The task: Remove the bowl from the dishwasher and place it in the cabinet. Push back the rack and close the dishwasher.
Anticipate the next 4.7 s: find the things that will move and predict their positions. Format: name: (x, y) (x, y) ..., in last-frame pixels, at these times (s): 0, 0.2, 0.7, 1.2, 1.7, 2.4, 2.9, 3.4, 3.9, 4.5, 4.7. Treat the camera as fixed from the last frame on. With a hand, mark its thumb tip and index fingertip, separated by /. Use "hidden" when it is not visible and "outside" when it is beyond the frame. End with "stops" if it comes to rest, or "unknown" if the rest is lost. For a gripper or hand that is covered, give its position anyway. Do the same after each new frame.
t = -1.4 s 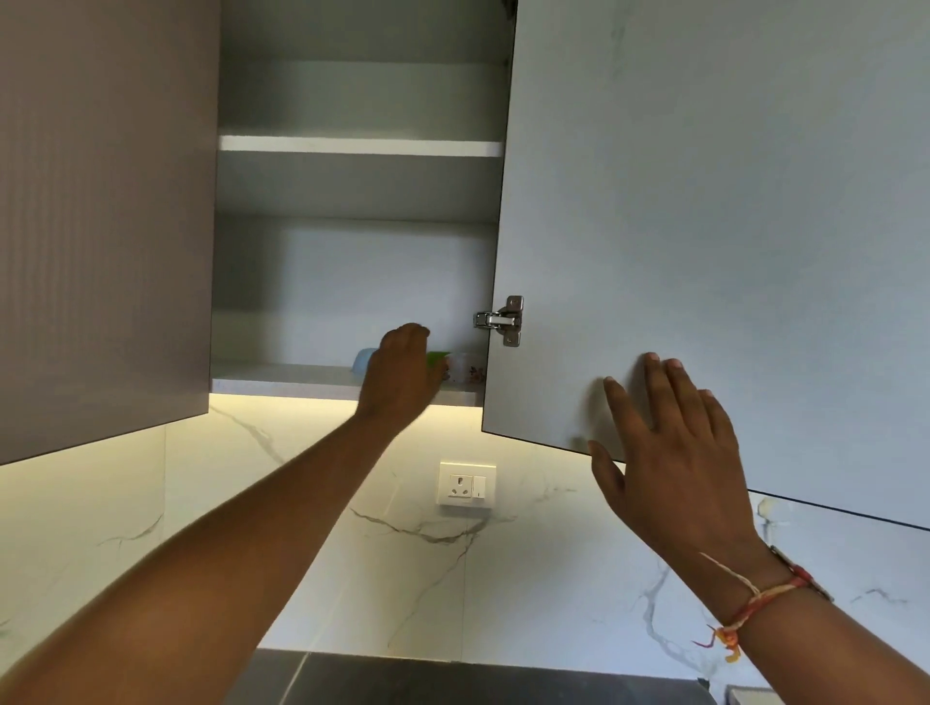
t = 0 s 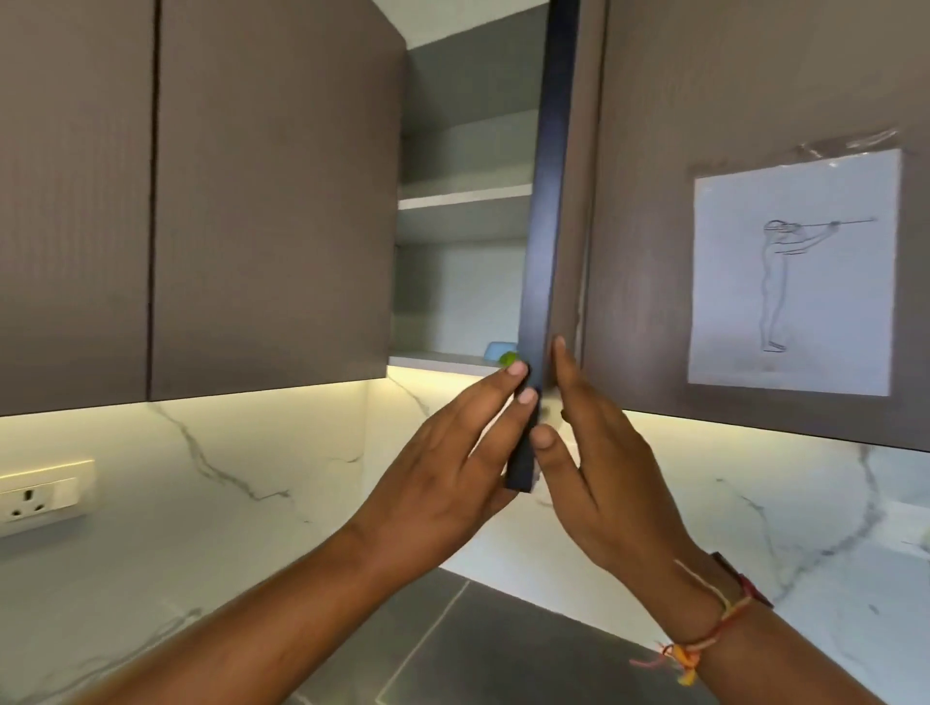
brown ribbed cabinet door: (559, 218) (475, 220) (440, 245) (471, 255) (481, 261) (471, 327) hidden hidden hidden hidden hidden
left hand: (526, 472)/(525, 385) (425, 438)/(415, 364) (348, 398)/(342, 349) (383, 393)/(383, 352) (394, 393)/(402, 356) (528, 551)/(516, 505) outside unknown
right hand: (539, 434)/(555, 343) (438, 427)/(452, 352) (397, 414)/(404, 372) (426, 414)/(438, 377) (447, 418)/(459, 381) (543, 549)/(568, 518) outside unknown

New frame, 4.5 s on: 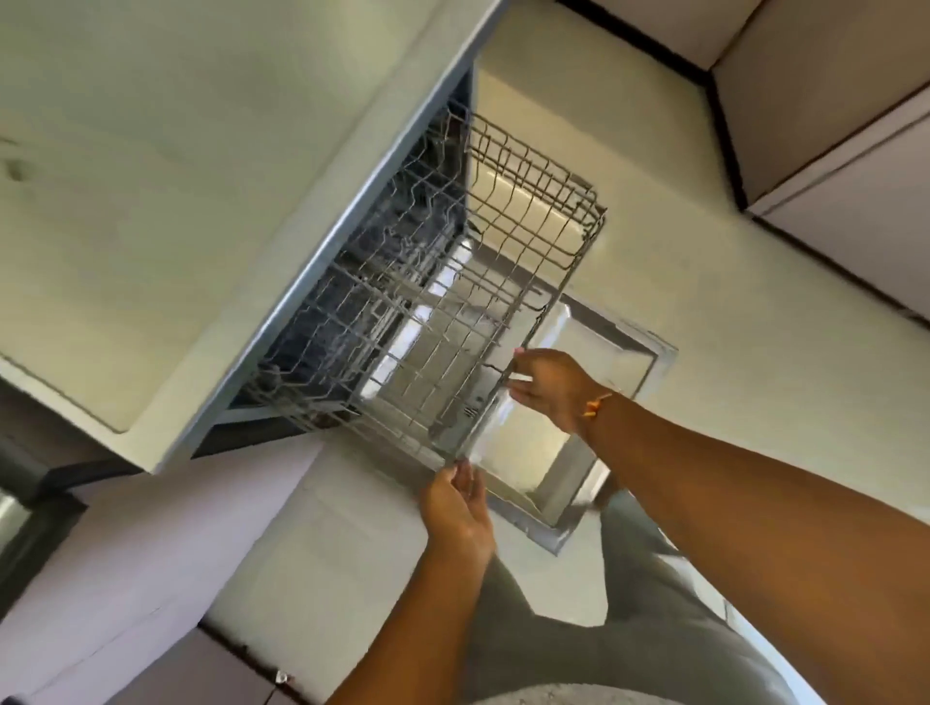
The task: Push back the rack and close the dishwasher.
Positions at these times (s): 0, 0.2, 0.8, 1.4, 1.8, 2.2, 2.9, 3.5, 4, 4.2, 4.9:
wire dishwasher rack: (433, 288) (397, 275) (365, 264) (357, 243) (289, 291) (289, 291) (289, 291) (289, 291) (289, 291) hidden hidden
steel dishwasher door: (509, 392) (509, 392) (509, 392) (509, 392) (509, 392) (515, 373) (517, 390) (539, 365) (461, 290) (432, 275) (397, 257)
left hand: (455, 472)/(466, 464) (424, 431)/(429, 420) (391, 367)/(391, 350) (344, 324)/(337, 314) (471, 385)/(481, 386) (569, 471)/(580, 481) (605, 471)/(604, 473) (607, 504)/(576, 449) (448, 412)/(418, 347) (396, 383)/(369, 309) (308, 318)/(236, 274)
right hand: (513, 359)/(509, 357) (469, 335)/(463, 336) (424, 318)/(417, 311) (379, 302)/(363, 252) (509, 353)/(502, 363) (646, 434)/(635, 453) (640, 419)/(613, 430) (631, 376)/(627, 400) (526, 290)/(499, 230) (482, 243)/(411, 151) (404, 175)/(352, 116)

